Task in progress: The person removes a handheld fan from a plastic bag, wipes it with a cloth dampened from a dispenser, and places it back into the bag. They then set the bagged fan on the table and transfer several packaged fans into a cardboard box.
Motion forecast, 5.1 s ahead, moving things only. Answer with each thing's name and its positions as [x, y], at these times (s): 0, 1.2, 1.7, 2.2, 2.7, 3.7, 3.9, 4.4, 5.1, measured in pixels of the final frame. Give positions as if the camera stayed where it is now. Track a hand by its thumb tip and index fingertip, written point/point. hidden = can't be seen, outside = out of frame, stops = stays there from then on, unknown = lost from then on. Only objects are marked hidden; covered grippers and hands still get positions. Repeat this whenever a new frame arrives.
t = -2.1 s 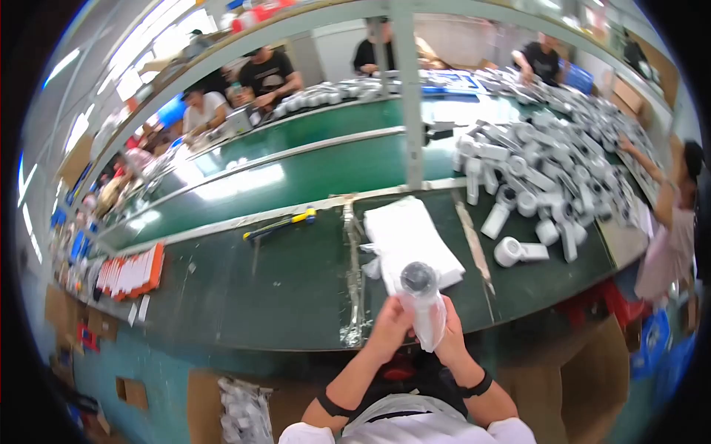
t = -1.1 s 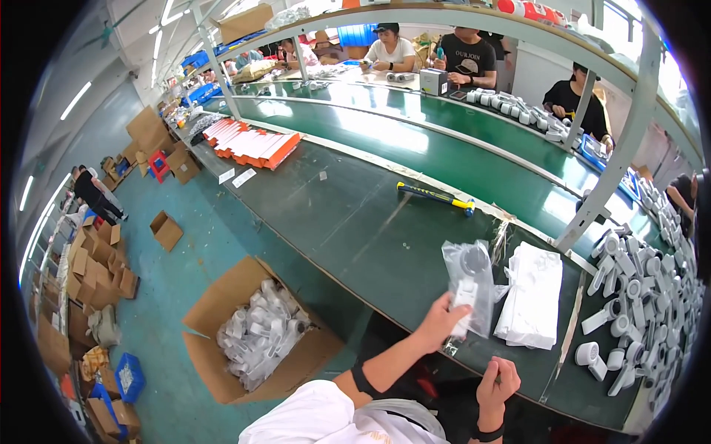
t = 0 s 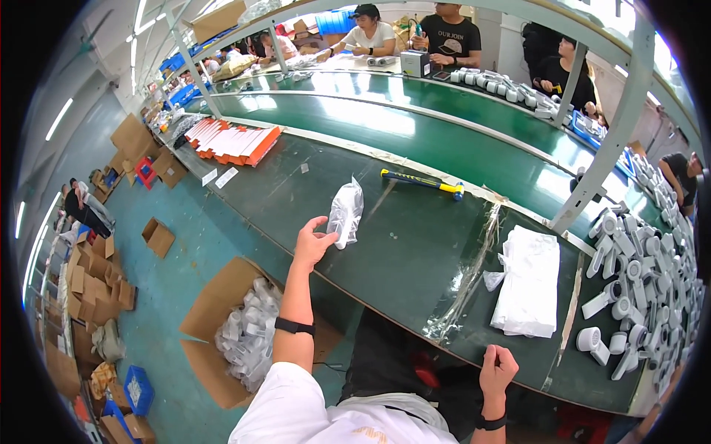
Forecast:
white handheld fan in a clear bag: [345, 213] [344, 212] [344, 211] [340, 213] [341, 214] [344, 213] [343, 213] [362, 218] [362, 218]
left hand: [334, 234]/[328, 222] [338, 242]/[337, 238] [336, 238]/[327, 224] [329, 244]/[310, 223] [328, 253]/[314, 231] [333, 246]/[318, 226] [332, 247]/[316, 228] [333, 254]/[325, 242] [515, 323]/[519, 318]

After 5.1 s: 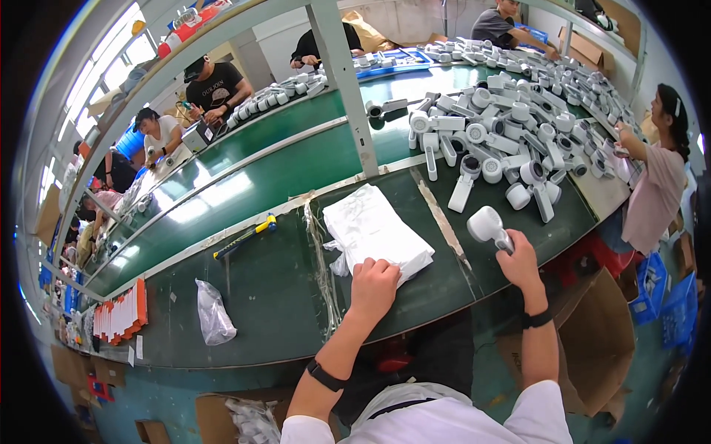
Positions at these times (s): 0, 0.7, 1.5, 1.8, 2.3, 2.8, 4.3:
white handheld fan with dark face: [490, 229] [438, 293] [414, 278] [421, 274] [415, 270] [414, 285] [229, 298]
clear plastic bag: hidden [394, 260] [389, 257] [389, 256] [406, 263] [415, 295] [230, 301]
left hand: [398, 276]/[396, 270] [388, 258]/[387, 254] [384, 260]/[384, 255] [396, 269]/[394, 265] [416, 300]/[419, 292] [402, 310]/[395, 291] [247, 315]/[230, 316]
right hand: [500, 253]/[504, 234] [436, 311]/[434, 296] [423, 288]/[422, 249] [425, 284]/[424, 259] [422, 283]/[432, 252] [421, 285]/[416, 276] [395, 312]/[396, 312]

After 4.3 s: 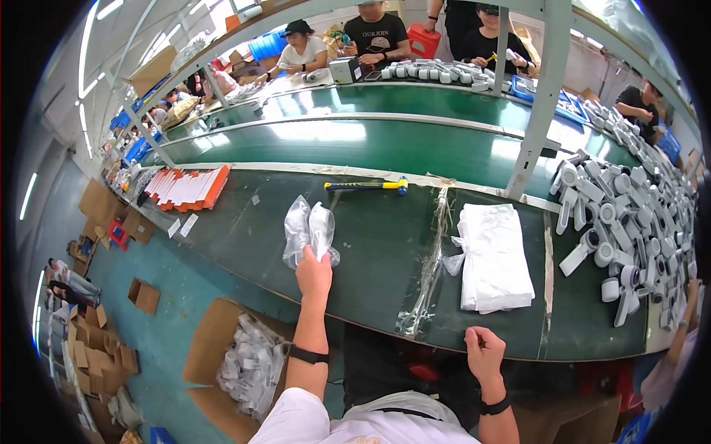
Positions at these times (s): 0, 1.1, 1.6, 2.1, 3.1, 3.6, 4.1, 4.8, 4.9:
white handheld fan: [578, 254] [580, 258] [571, 259] [554, 318] [547, 317] [498, 329] [499, 317] [509, 318] [509, 318]
left hand: [328, 255]/[310, 247] [401, 292]/[397, 286] [391, 290]/[389, 287] [466, 303]/[468, 291] [499, 285]/[498, 281] [499, 284]/[501, 279] [493, 291]/[496, 285] [488, 303]/[490, 292] [488, 302]/[489, 292]
right hand: [469, 330]/[470, 330] [568, 263]/[592, 257] [574, 282]/[575, 269] [538, 321]/[544, 311] [529, 323]/[534, 312] [495, 348]/[515, 314] [502, 335]/[522, 293] [508, 334]/[515, 306] [508, 334]/[515, 306]

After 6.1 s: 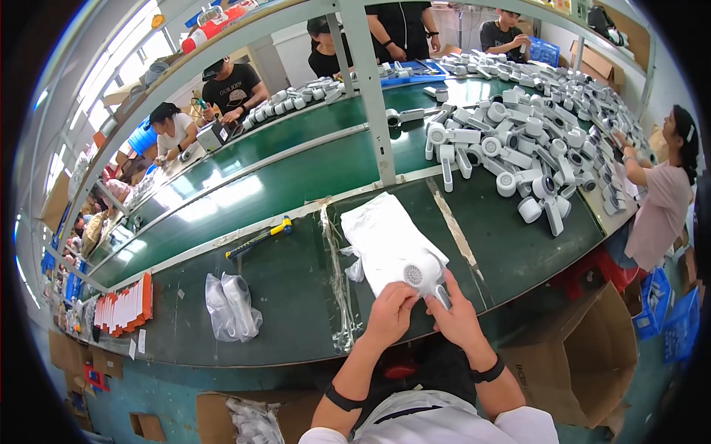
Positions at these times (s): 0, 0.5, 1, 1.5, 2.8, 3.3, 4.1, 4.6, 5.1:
white handheld fan: [429, 281] [421, 287] [424, 280] [424, 287] [368, 275] [365, 279] [348, 289] [337, 287] [333, 290]
clear plastic bag: [413, 264] [411, 266] [419, 273] [425, 291] [369, 281] [366, 284] [348, 290] [339, 289] [336, 292]
left hand: [413, 297]/[411, 293] [399, 286]/[398, 283] [416, 306]/[420, 303] [412, 310]/[408, 296] [358, 297]/[361, 280] [352, 291]/[365, 278] [355, 292]/[361, 278] [347, 290]/[343, 276] [347, 293]/[342, 279]
right hand: [429, 300]/[444, 270] [422, 300]/[435, 276] [425, 301]/[445, 270] [433, 294]/[434, 275] [388, 316]/[390, 304] [394, 315]/[390, 312] [382, 306]/[381, 301] [378, 317]/[387, 304] [378, 319]/[381, 316]

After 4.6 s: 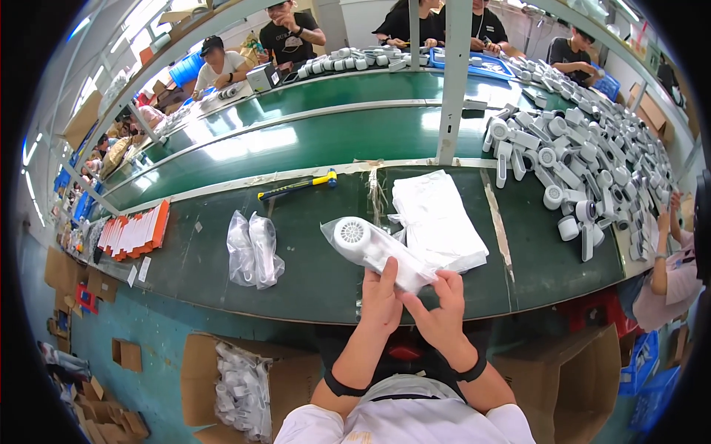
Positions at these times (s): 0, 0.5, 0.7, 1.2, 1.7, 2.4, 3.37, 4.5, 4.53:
white handheld fan: [378, 252] [374, 254] [353, 260] [198, 270] [237, 251] stops
white handheld fan: [587, 235] [587, 235] [587, 235] [587, 235] [587, 235] [584, 232] [516, 293] [463, 278] [463, 279]
clear plastic bag: [380, 254] [376, 256] [356, 261] [203, 275] [236, 253] stops
left hand: [389, 258]/[385, 243] [389, 260]/[384, 245] [365, 265]/[361, 251] [215, 283]/[204, 284] [214, 269]/[198, 268] [336, 276]/[334, 272] [446, 267]/[445, 265] [441, 247]/[444, 245] [440, 248]/[443, 245]
right hand: [414, 292]/[427, 281] [414, 294]/[417, 291] [422, 299]/[426, 299] [427, 301]/[430, 304] [419, 301]/[423, 303] [576, 250]/[595, 243] [492, 329]/[496, 307] [474, 303]/[483, 258] [474, 301]/[482, 256]

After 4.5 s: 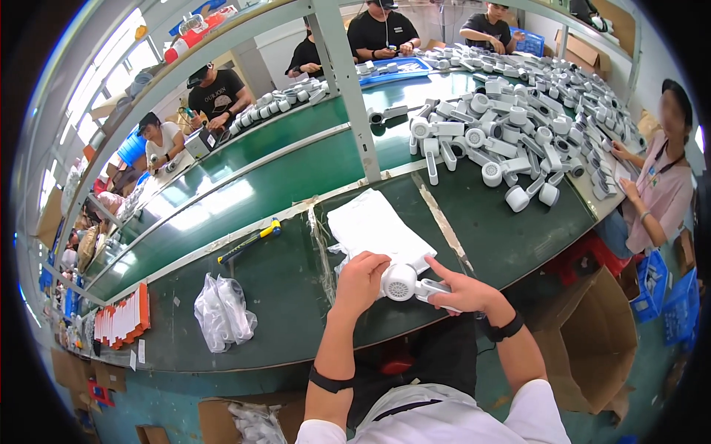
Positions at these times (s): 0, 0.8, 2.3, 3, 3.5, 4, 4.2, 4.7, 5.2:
white handheld fan: [413, 285] [421, 278] [419, 258] [415, 259] [369, 287] [332, 279] [339, 276] [338, 274] [308, 273]
clear plastic bag: [396, 255] [397, 260] [420, 258] [417, 258] [374, 285] [339, 279] [345, 277] [349, 276] [325, 276]
left hand: [383, 263]/[386, 260] [397, 283]/[390, 274] [414, 301]/[417, 292] [402, 297]/[405, 288] [368, 279]/[385, 270] [336, 277]/[354, 265] [338, 276]/[355, 264] [347, 277]/[356, 262] [328, 281]/[317, 270]
right hand: [434, 302]/[432, 257] [438, 296]/[428, 263] [427, 266]/[426, 259] [433, 261]/[424, 264] [404, 283]/[393, 278] [424, 282]/[421, 284] [396, 296]/[398, 292] [392, 291]/[391, 293] [413, 292]/[418, 294]

